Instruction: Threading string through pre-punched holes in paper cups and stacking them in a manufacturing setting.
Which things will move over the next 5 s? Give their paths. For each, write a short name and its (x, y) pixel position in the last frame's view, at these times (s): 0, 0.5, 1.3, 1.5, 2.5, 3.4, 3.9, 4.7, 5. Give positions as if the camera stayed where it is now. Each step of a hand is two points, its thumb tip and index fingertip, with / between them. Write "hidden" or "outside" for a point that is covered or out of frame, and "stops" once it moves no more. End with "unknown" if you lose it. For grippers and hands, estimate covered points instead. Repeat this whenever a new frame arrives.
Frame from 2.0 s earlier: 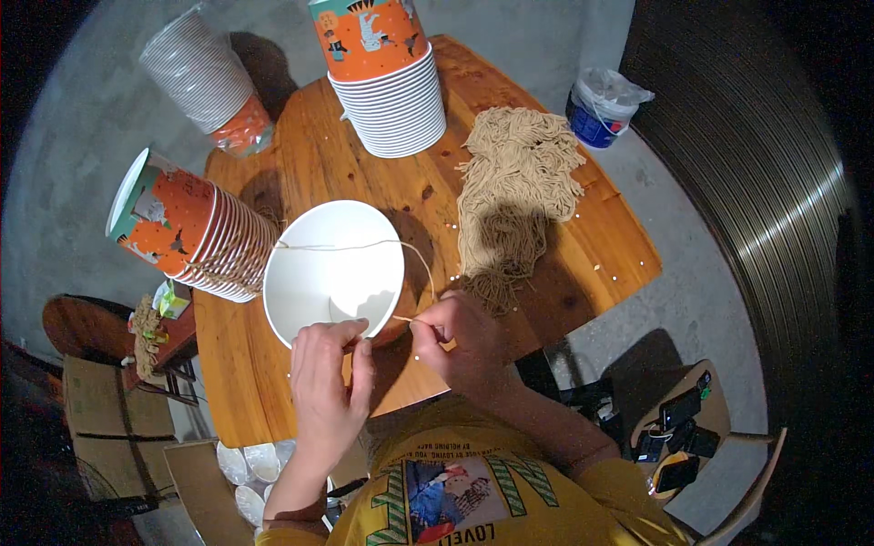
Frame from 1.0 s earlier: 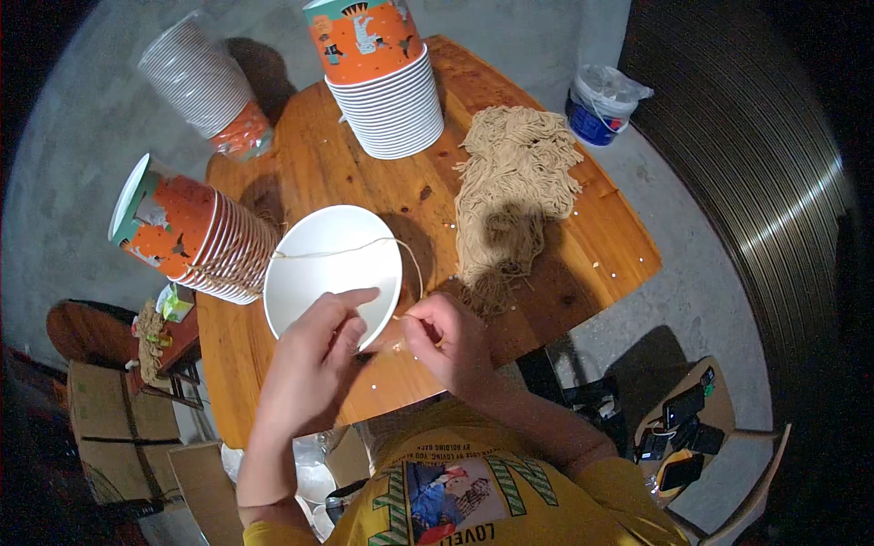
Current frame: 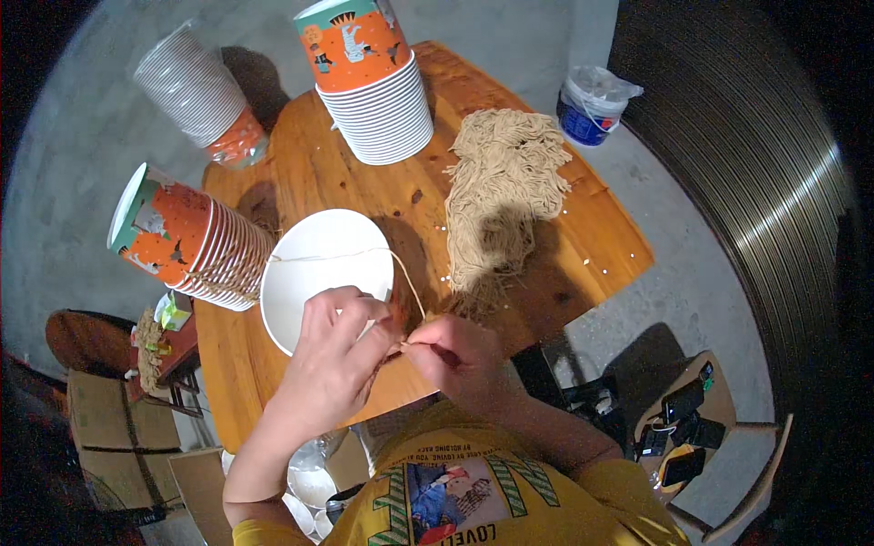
orange printed paper cup: (328, 276) (330, 277) (329, 276) (327, 276) (329, 270) (337, 259) stops
piece of tan twine: (391, 253) (389, 259) (383, 258) (382, 258) (358, 255) (378, 245) (331, 259) (410, 292) (416, 294)
left hand: (390, 355)/(390, 334) (377, 346)/(372, 324) (366, 323)/(367, 294) (373, 314)/(373, 308) (390, 307)/(393, 283) (402, 296)/(412, 298) (399, 290)/(410, 292) (393, 301)/(392, 280) (397, 308)/(400, 276)
right hand: (414, 344)/(417, 342) (406, 335)/(408, 334) (394, 322)/(398, 320) (397, 320)/(400, 317) (389, 291)/(391, 287) (428, 269)/(427, 254) (398, 327)/(401, 310) (410, 302)/(420, 294) (417, 301)/(425, 294)

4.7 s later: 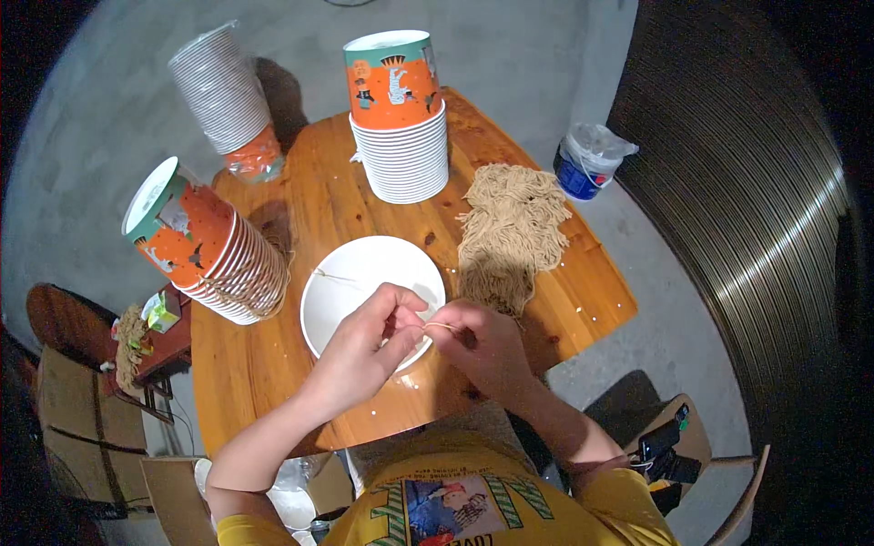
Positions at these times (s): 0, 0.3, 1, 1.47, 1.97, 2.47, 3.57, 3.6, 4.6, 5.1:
piece of tan twine: (432, 325) (436, 327) (429, 329) (430, 332) (438, 323) (422, 304) (430, 328) (430, 328) (437, 337) (432, 341)
left hand: (417, 331)/(417, 312) (420, 338)/(424, 310) (418, 336)/(410, 331) (416, 334)/(410, 329) (428, 335)/(418, 303) (431, 332)/(419, 300) (424, 332)/(410, 301) (424, 331)/(410, 301) (420, 337)/(420, 331) (422, 334)/(418, 331)
right hand: (431, 334)/(439, 327) (434, 334)/(442, 328) (429, 338)/(441, 327) (430, 343)/(441, 330) (436, 332)/(445, 326) (451, 345)/(450, 329) (441, 331)/(438, 338) (442, 329)/(440, 335) (447, 349)/(451, 344) (437, 363)/(442, 360)

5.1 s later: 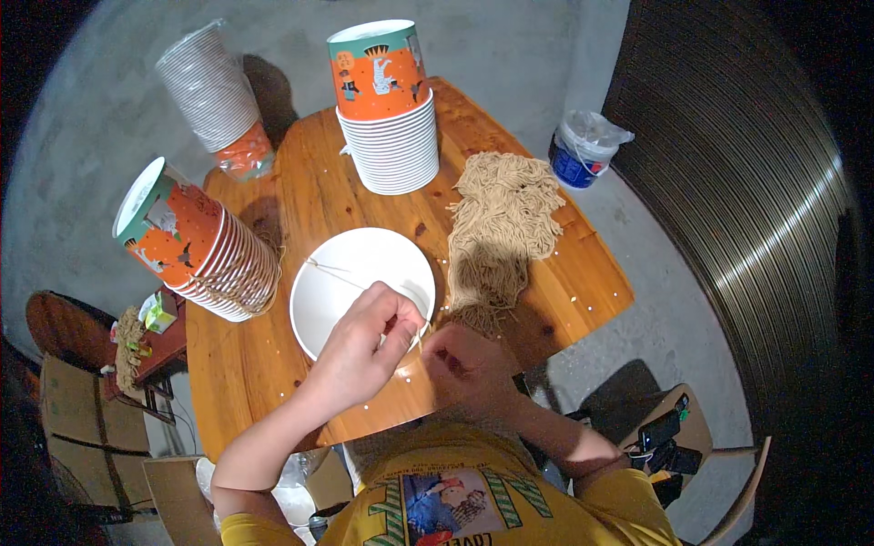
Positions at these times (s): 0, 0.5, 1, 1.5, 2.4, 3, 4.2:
orange printed paper cup: (359, 283) (352, 282) (360, 292) (368, 289) (392, 274) (398, 268) (121, 198)
piece of tan twine: (421, 334) (406, 341) (391, 306) (396, 303) (413, 294) (447, 248) (177, 272)
left hand: (410, 327)/(406, 324) (396, 325)/(391, 320) (403, 380)/(403, 368) (402, 365)/(409, 362) (388, 345)/(396, 349) (359, 332)/(342, 292) (123, 201)/(75, 186)
right hand: (427, 356)/(432, 353) (416, 368)/(422, 364) (429, 385)/(429, 370) (429, 390)/(428, 381) (437, 393)/(425, 382) (473, 290)/(467, 274) (165, 167)/(160, 157)

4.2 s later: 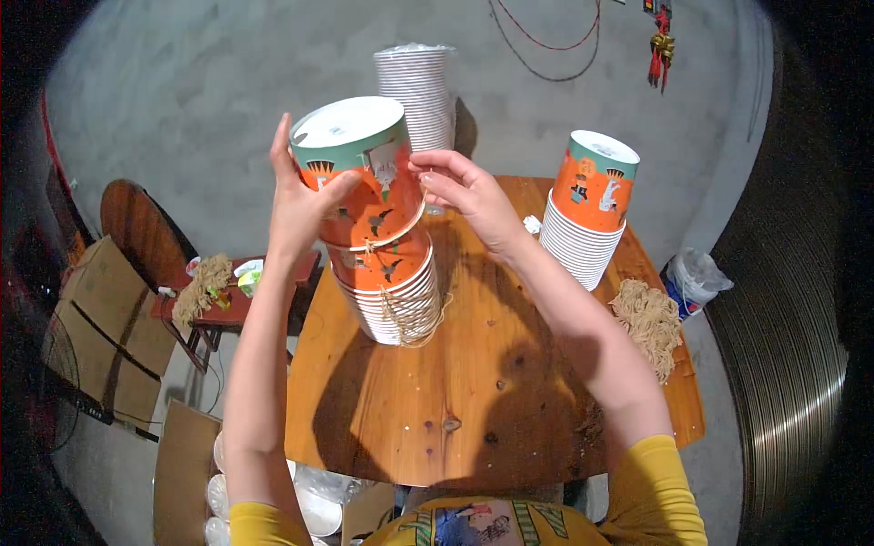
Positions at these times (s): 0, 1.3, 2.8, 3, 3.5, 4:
orange printed paper cup: (359, 173) (376, 220) stops
orange printed paper cup: (594, 182) (594, 181) (526, 333) (525, 352) (531, 351) (534, 355)
left hand: (355, 176)/(289, 119) (510, 332)/(510, 304) (523, 382)/(532, 373) (521, 404)/(534, 393) (529, 412)/(546, 394) (602, 426)/(607, 402)
right hand: (428, 177)/(415, 160) (609, 164)/(617, 157) (600, 378)/(598, 381) (641, 354)/(640, 352) (620, 366)/(623, 369) (603, 408)/(596, 416)

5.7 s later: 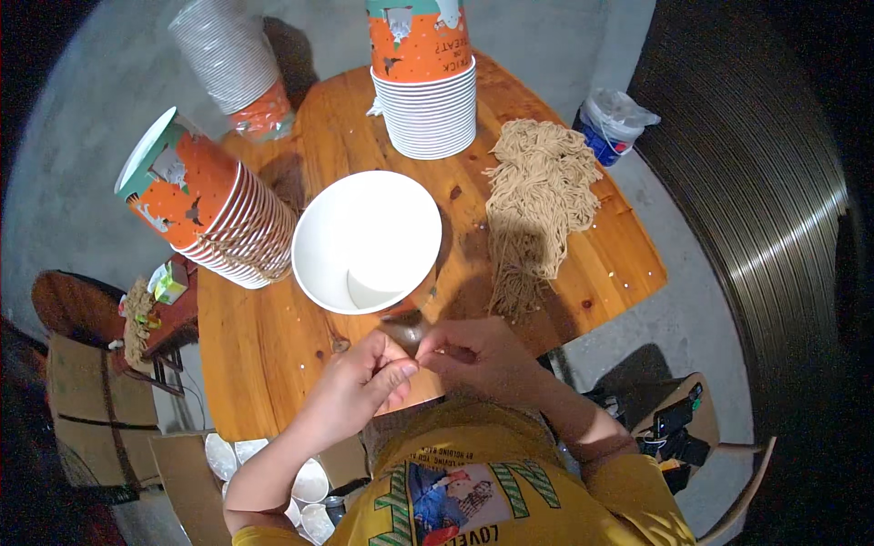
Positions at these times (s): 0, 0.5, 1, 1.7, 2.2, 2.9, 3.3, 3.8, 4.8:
orange printed paper cup: (367, 243) (367, 243) (368, 242) (370, 246) (368, 246) (363, 234) (367, 234) (375, 237) (386, 235)
piece of tan twine: (415, 359) (418, 353) (424, 310) (421, 299) (415, 292) (411, 269) (428, 278) (438, 268) (452, 275)
left hand: (409, 362)/(401, 370) (409, 360)/(399, 356) (381, 324)/(373, 304) (396, 319)/(393, 294) (397, 287)/(404, 278) (409, 278)/(413, 254) (417, 277)/(419, 270) (434, 280)/(439, 280) (443, 279)/(449, 268)
right hand: (426, 361)/(431, 356) (427, 357)/(430, 356) (422, 321)/(435, 321) (420, 305)/(435, 305) (419, 303)/(432, 302) (416, 279)/(421, 275) (434, 263)/(437, 262) (452, 218)/(443, 230) (469, 294)/(469, 279)

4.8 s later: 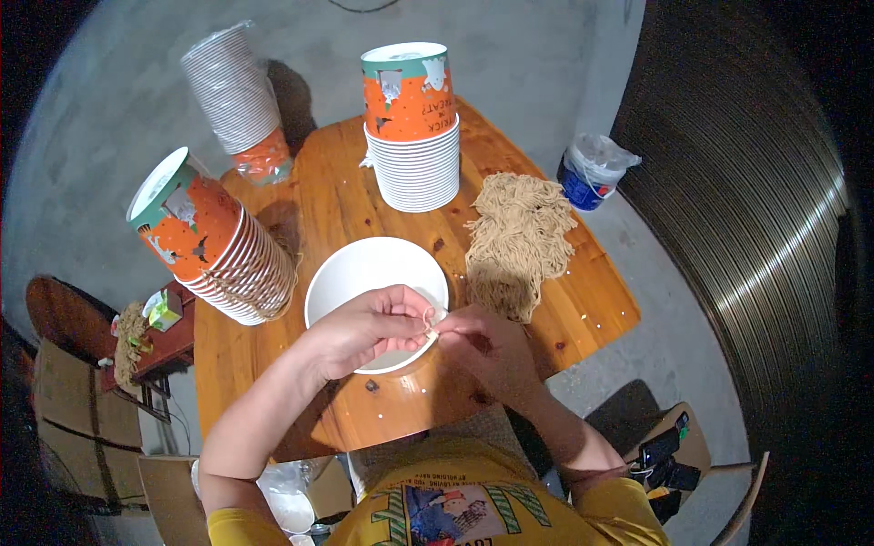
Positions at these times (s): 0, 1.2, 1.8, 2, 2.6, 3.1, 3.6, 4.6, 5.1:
left hand: (423, 324)/(429, 314) (425, 317)/(433, 306) (422, 328)/(414, 320) (419, 332)/(410, 323) (419, 327)/(409, 319) (424, 322)/(412, 303) (425, 323)/(415, 297) (425, 321)/(415, 294) (427, 327)/(427, 293)
right hand: (446, 337)/(447, 324) (437, 323)/(444, 320) (435, 329)/(438, 328) (435, 332)/(438, 328) (433, 332)/(439, 330) (436, 324)/(440, 320) (440, 315)/(444, 316) (442, 329)/(445, 316) (443, 329)/(445, 319)

